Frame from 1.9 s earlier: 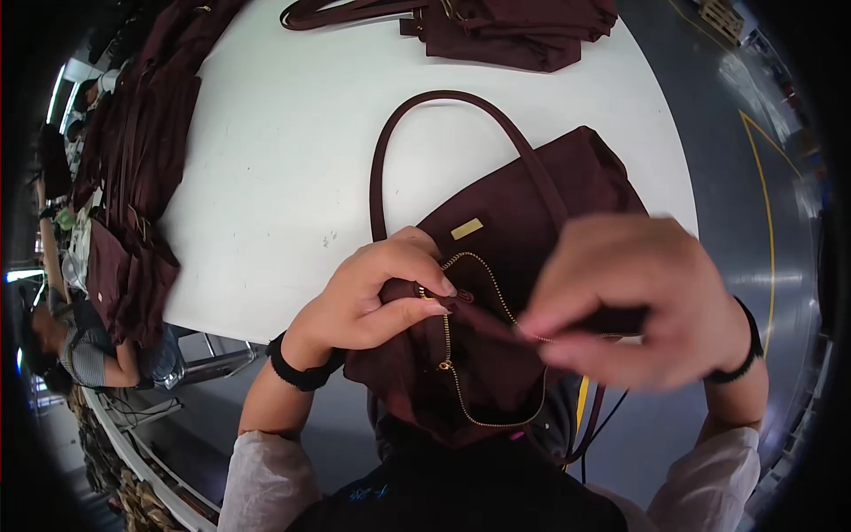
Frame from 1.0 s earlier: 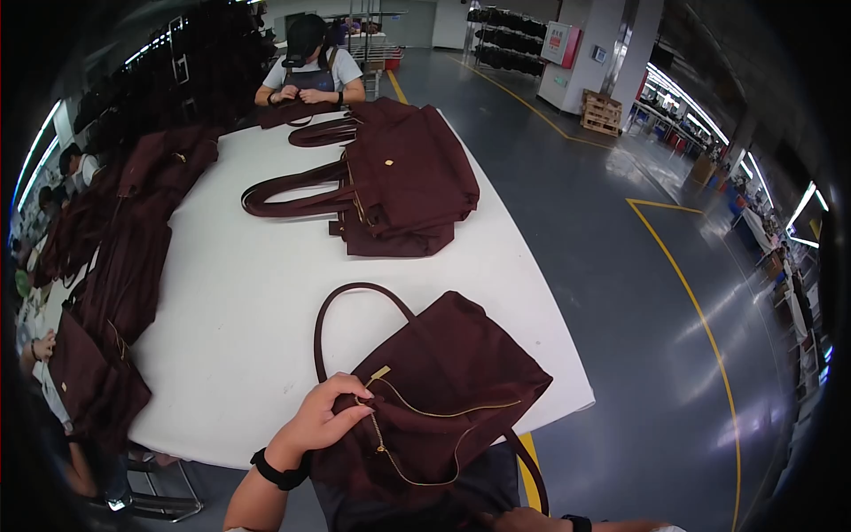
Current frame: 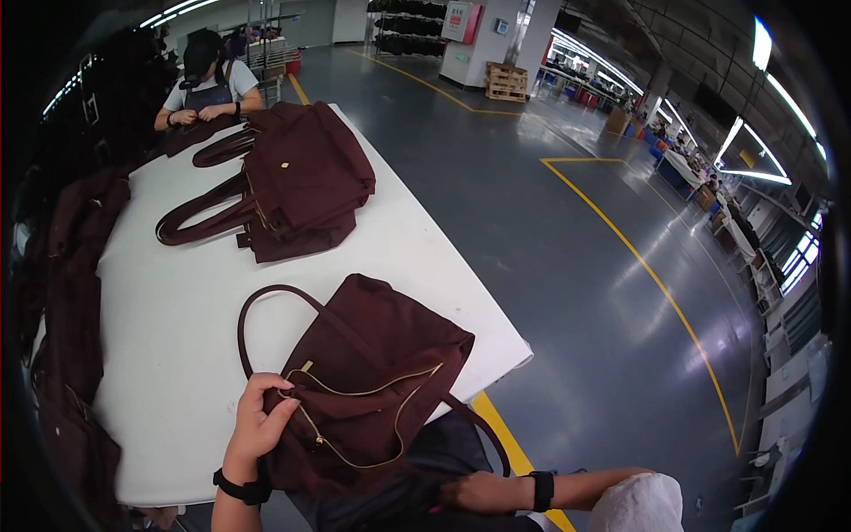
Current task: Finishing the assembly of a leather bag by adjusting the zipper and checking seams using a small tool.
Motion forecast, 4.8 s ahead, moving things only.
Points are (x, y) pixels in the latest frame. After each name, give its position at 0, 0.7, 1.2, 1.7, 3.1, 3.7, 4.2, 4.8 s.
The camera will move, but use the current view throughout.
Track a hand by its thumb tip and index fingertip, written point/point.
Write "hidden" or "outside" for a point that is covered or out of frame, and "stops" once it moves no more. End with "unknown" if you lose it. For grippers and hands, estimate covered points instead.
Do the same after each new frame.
burgundy tote bag with gold zipper: (367, 379) (331, 385) (326, 371) stops
pink-handled awl: hidden (391, 367) (358, 356) (362, 360) (367, 388) (350, 420) (362, 411) (360, 390)
left hand: (293, 402)/(284, 386) (298, 407)/(292, 391) stops
right hand: (454, 505)/(443, 501) (372, 370)/(378, 373) (335, 348)/(347, 362) (334, 354)/(347, 368) (333, 394)/(347, 388) (322, 430)/(345, 422) (331, 430)/(350, 410) (337, 406)/(348, 393)

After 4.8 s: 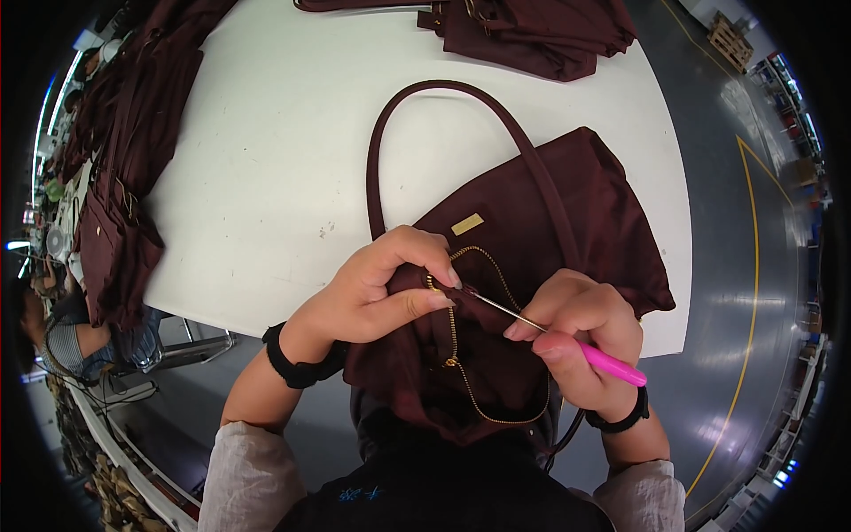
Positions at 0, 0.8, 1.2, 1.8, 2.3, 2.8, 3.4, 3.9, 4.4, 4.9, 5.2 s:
burgundy tote bag with gold zipper: (515, 269) (516, 267) (524, 272) (518, 269) (526, 279) (541, 283) stops
pink-handled awl: (572, 346) (570, 347) (574, 342) (536, 390) (606, 404) (554, 433) (548, 435) (548, 435) (540, 432) (561, 433) (556, 433)
left hand: (442, 304)/(445, 279) (439, 305)/(443, 281) (451, 300)/(463, 263) (445, 311)/(451, 280) (456, 320)/(449, 296) (465, 335)/(464, 332) (469, 336)/(475, 334) (472, 335)/(472, 338) (473, 331)/(482, 334) stops
right hand: (518, 348)/(549, 338) (523, 348)/(548, 338) (526, 355)/(550, 341) (473, 397)/(522, 379) (560, 421)/(600, 382) (505, 413)/(546, 418) (510, 396)/(544, 409) (507, 396)/(540, 409) (521, 380)/(540, 403) (526, 392)/(561, 408) (517, 394)/(553, 405)

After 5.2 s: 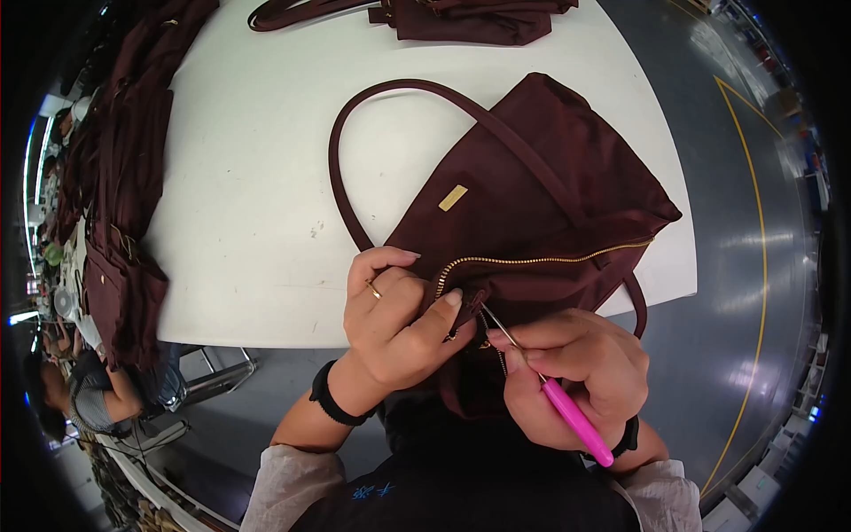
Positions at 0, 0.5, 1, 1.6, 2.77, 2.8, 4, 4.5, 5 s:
burgundy tote bag with gold zipper: (516, 235) (515, 236) (517, 235) (519, 235) (518, 237) (519, 237) (527, 259) (536, 266) (536, 251)
pink-handled awl: (549, 386) (546, 385) (550, 386) (521, 389) (543, 385) (539, 386) (596, 464) (553, 446) (519, 428)
left hand: (459, 302)/(459, 296) (459, 301)/(457, 298) (461, 301)/(459, 298) (466, 301)/(463, 294) (466, 303)/(468, 298) (466, 303)/(468, 297) (456, 281)/(449, 280) (455, 270)/(447, 269) (431, 277)/(423, 276)
right hand: (503, 351)/(538, 356) (500, 349)/(532, 356) (508, 350)/(540, 355) (508, 338)/(526, 357) (511, 345)/(534, 350) (510, 345)/(532, 351) (577, 460)/(577, 451) (550, 437)/(539, 422) (533, 431)/(536, 431)

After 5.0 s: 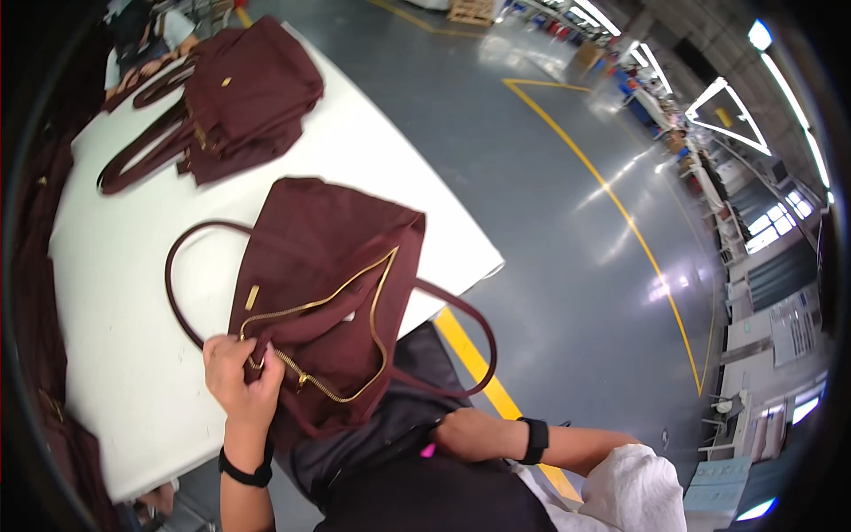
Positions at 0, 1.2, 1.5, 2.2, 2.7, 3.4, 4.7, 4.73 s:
burgundy tote bag with gold zipper: (326, 295) (329, 303) (329, 298) (325, 296) (323, 287) (304, 283) (288, 285) (289, 286)
pink-handled awl: (431, 447) (404, 437) (404, 437) (404, 437) hidden hidden hidden hidden
left hand: (265, 346)/(253, 343) (262, 328)/(249, 324) (263, 331)/(249, 327) (262, 338)/(247, 334) (266, 343)/(251, 340) (280, 347)/(259, 339) (288, 355)/(265, 346) (289, 358)/(267, 347)
right hand: (442, 442)/(447, 441) (428, 431)/(428, 430) (417, 443)/(421, 435) (423, 435)/(430, 428) (432, 427)/(427, 421) (377, 353)/(367, 341) (295, 339)/(276, 337) (295, 340)/(276, 337)

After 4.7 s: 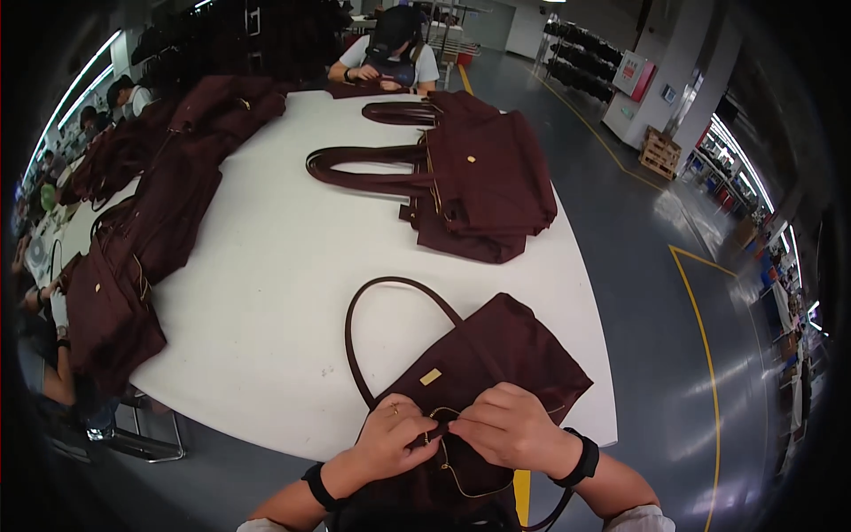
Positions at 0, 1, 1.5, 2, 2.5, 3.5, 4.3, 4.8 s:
burgundy tote bag with gold zipper: (479, 390) (495, 397) (494, 395) (492, 401) (479, 399) (482, 403) (482, 405) (498, 404)
left hand: (439, 438)/(435, 424) (424, 432)/(422, 422) (418, 424)/(416, 413) (419, 430)/(418, 421) (430, 429)/(433, 420) (432, 430)/(436, 422) (436, 439)/(438, 429) (426, 437)/(425, 430)
right hand: (467, 434)/(459, 427) (446, 426)/(453, 420) (444, 420)/(447, 417) (442, 427)/(446, 423) (509, 387)/(505, 394) (511, 415)/(509, 411) (469, 445)/(470, 439) (451, 445)/(453, 440)

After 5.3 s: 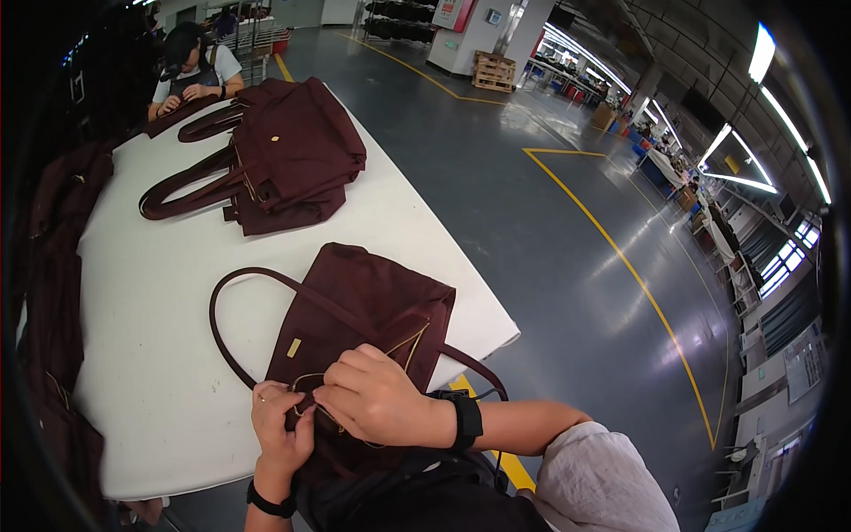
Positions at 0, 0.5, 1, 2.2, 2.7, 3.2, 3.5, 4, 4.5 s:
burgundy tote bag with gold zipper: (362, 351) (359, 356) (359, 357) (339, 355) (339, 356) (342, 353) (353, 347) stops
left hand: (306, 407)/(299, 398) (311, 407)/(302, 400) (310, 406)/(302, 399) (323, 410)/(309, 398) (323, 412)/(314, 400) (324, 410)/(317, 398) (320, 411)/(308, 404) (315, 410)/(306, 401) (321, 413)/(319, 408)
right hand: (332, 407)/(329, 398) (368, 361)/(389, 351) (506, 256)/(508, 256) (342, 404)/(332, 395) (347, 401)/(338, 397) (347, 400)/(343, 396) (357, 410)/(335, 399) (329, 408)/(331, 399) (344, 418)/(339, 403)

